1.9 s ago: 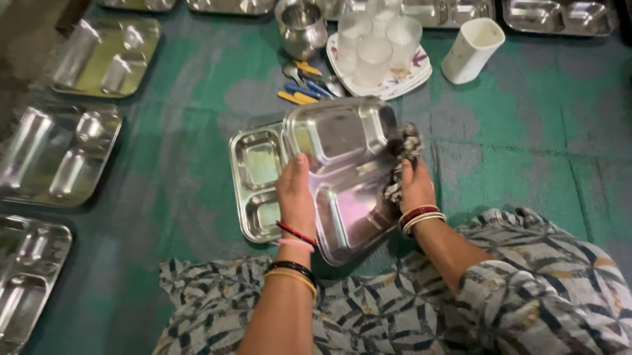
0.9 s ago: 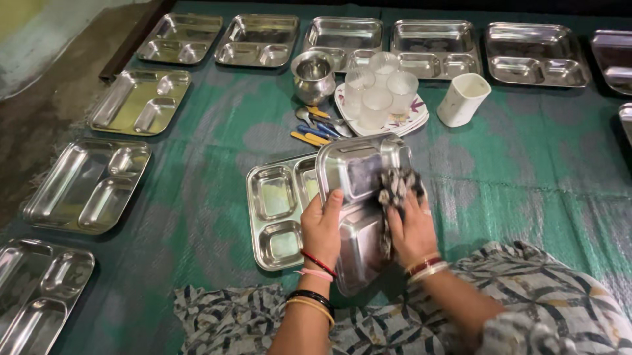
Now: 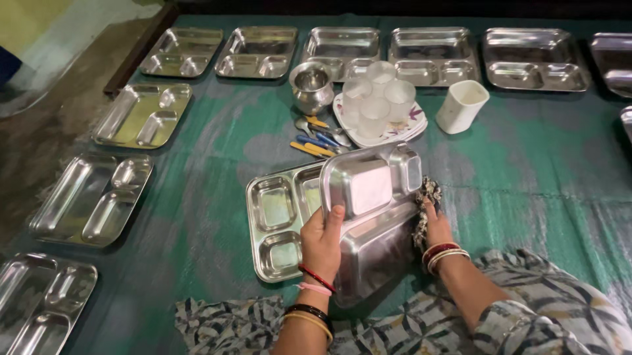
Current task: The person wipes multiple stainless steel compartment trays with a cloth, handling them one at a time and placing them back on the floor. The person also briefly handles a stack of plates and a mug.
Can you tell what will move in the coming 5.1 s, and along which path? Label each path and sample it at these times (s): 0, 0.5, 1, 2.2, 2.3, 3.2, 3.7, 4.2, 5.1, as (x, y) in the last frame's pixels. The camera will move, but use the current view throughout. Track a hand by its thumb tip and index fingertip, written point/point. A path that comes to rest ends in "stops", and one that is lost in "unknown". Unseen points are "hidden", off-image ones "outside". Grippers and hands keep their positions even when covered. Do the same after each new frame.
steel compartment tray: (372, 217) (383, 237) (370, 215) (286, 176) (302, 178) (287, 146) (317, 176) (559, 188) outside
dark patterned cloth: (426, 207) (454, 158) (318, 181) (325, 165) (330, 152) (406, 128) (401, 185) (434, 259) (434, 259)
left hand: (338, 211)/(343, 213) (310, 216)/(322, 211) (297, 222)/(314, 206) (218, 224)/(247, 186) (219, 221)/(251, 181) (174, 208)/(217, 157) (230, 192)/(253, 167) (386, 151)/(409, 151) (497, 189)/(488, 202)
right hand: (428, 197)/(429, 208) (484, 123)/(469, 124) (305, 222)/(310, 186) (349, 228)/(332, 225) (352, 215)/(323, 205) (427, 223)/(404, 189) (425, 224)/(403, 199) (515, 195)/(502, 187) outside

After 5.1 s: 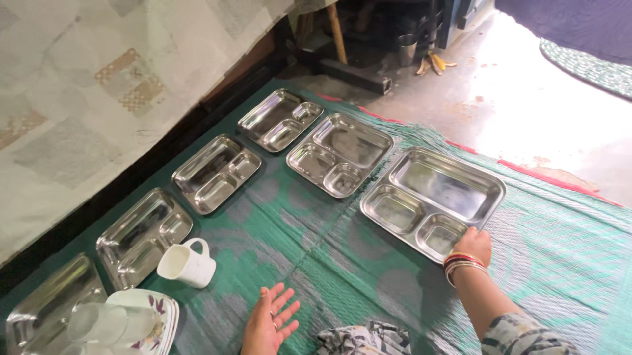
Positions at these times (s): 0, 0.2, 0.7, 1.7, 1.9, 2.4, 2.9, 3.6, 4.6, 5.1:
steel compartment tray: (433, 204) (434, 207) (433, 212) (370, 322) (370, 322) hidden hidden hidden hidden hidden
left hand: (261, 288)/(278, 286) (255, 297)/(273, 292) (238, 318)/(259, 308) outside/(208, 351) outside outside outside outside outside outside
right hand: (473, 228)/(473, 237) (473, 229)/(476, 236) (479, 232)/(487, 228) (372, 228)/(373, 218) (270, 303)/(267, 295) outside/(271, 341) (283, 350)/(269, 342) outside outside outside

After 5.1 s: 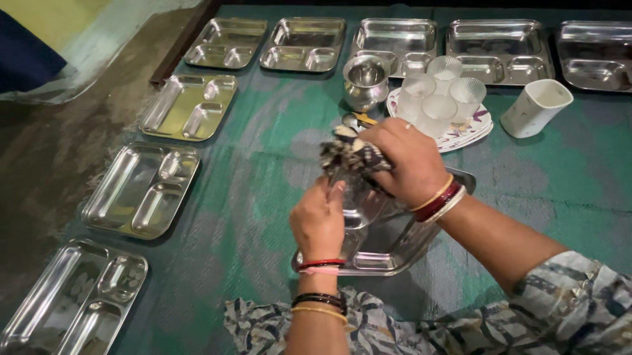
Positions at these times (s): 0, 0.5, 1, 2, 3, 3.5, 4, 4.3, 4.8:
steel compartment tray: (380, 227) (372, 213) (376, 213) (379, 203) (373, 198) (359, 197) (362, 197) (353, 195) (349, 189)
dark patterned cloth: (351, 158) (438, 173) (417, 163) (358, 145) (366, 144) (375, 168) (315, 170) (335, 225) (318, 182)
left hand: (340, 184)/(333, 178) (334, 178)/(331, 170) (346, 182)/(343, 176) (336, 178)/(329, 172) (320, 181)/(314, 168) (307, 178)/(303, 169) (293, 177)/(301, 174) (287, 176)/(292, 175) (287, 167)/(294, 168)
right hand: (371, 168)/(366, 140) (437, 176)/(445, 150) (426, 169)/(425, 144) (377, 157)/(367, 133) (373, 157)/(366, 133) (370, 201)/(381, 165) (309, 211)/(305, 171) (342, 269)/(315, 257) (327, 217)/(311, 199)

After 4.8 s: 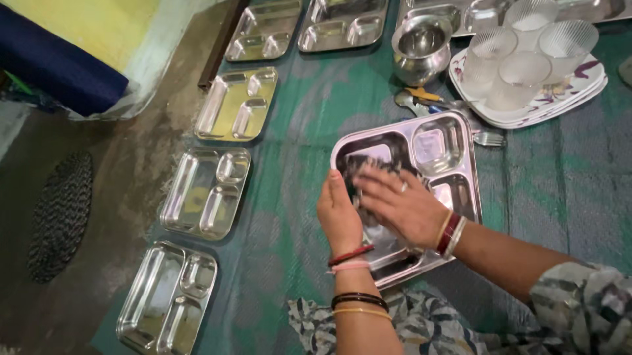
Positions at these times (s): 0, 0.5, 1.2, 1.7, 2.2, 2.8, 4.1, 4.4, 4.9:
steel compartment tray: (407, 197) (419, 192) (425, 184) (424, 198) (448, 200) (383, 204) (388, 159) (399, 160) (404, 156)
dark patterned cloth: (370, 182) (394, 194) (411, 221) (469, 210) (570, 149) (309, 152) (408, 99) (391, 84) (482, 97)
left hand: (333, 170)/(342, 166) (348, 169)/(350, 164) (357, 169)/(356, 161) (366, 169)/(361, 161) (359, 178)/(358, 161) (333, 178)/(336, 151) (362, 133)/(374, 130) (372, 120)/(386, 110) (381, 167)/(375, 139)
right hand: (386, 216)/(365, 198) (418, 226)/(382, 225) (457, 248)/(424, 240) (486, 239)/(462, 222) (581, 154)/(572, 129) (332, 197)/(313, 159) (408, 118)/(406, 82) (391, 115)/(388, 78) (492, 52)/(471, 48)

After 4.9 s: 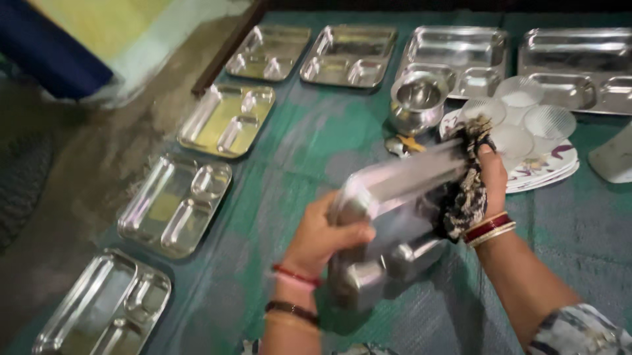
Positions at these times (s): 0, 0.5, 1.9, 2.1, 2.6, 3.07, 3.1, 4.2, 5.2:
steel compartment tray: (395, 222) (361, 245) (361, 231) (360, 232) (372, 229) (367, 224) (368, 223) (378, 238) (394, 225)
dark patterned cloth: (466, 177) (382, 178) (424, 228) (420, 246) (398, 139) (416, 179) (417, 174) (376, 152) (471, 170)
left hand: (372, 229)/(368, 198) (357, 231)/(348, 206) (345, 212)/(332, 191) (350, 213)/(339, 190) (370, 216)/(360, 195) (366, 211)/(356, 195) (367, 213)/(357, 195) (377, 231)/(370, 210) (331, 222)/(336, 211)
right hand: (480, 141)/(462, 132) (395, 174)/(399, 155) (418, 231)/(422, 227) (406, 264)/(414, 240) (409, 150)/(410, 140) (403, 216)/(404, 182) (403, 207)/(407, 173) (382, 150)/(383, 150) (482, 132)/(462, 143)

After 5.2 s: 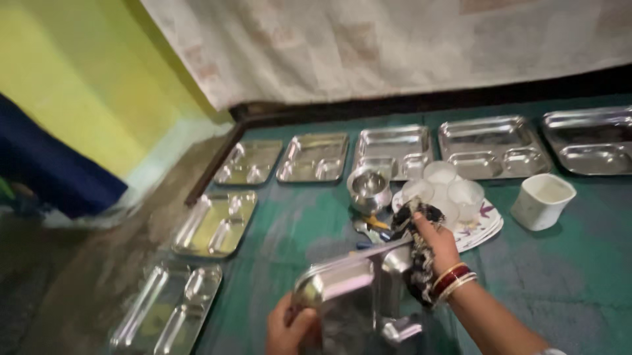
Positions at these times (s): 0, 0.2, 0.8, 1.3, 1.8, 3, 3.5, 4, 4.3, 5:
steel compartment tray: (365, 301) (367, 308) (354, 317) (359, 304) (368, 315) (426, 322) (384, 332) (367, 302) (375, 298) (371, 298)
dark patterned cloth: (417, 242) (375, 228) (390, 256) (407, 223) (348, 258) (456, 233) (390, 281) (392, 301) (380, 340) (453, 276)
left hand: (310, 307)/(314, 296) (309, 289)/(322, 292) (285, 292)/(303, 301) (278, 296)/(295, 312) (303, 297)/(330, 309) (367, 323)/(377, 317) (338, 294)/(339, 313) (305, 275)/(316, 287) (307, 273)/(317, 284) (314, 275)/(327, 286)
right hand: (414, 211)/(405, 221) (362, 224)/(377, 235) (374, 251)/(394, 261) (393, 223)/(397, 232) (345, 264)/(376, 264) (458, 208)/(463, 219) (400, 296)/(400, 253) (396, 352)/(402, 313) outside (435, 288)/(433, 280)

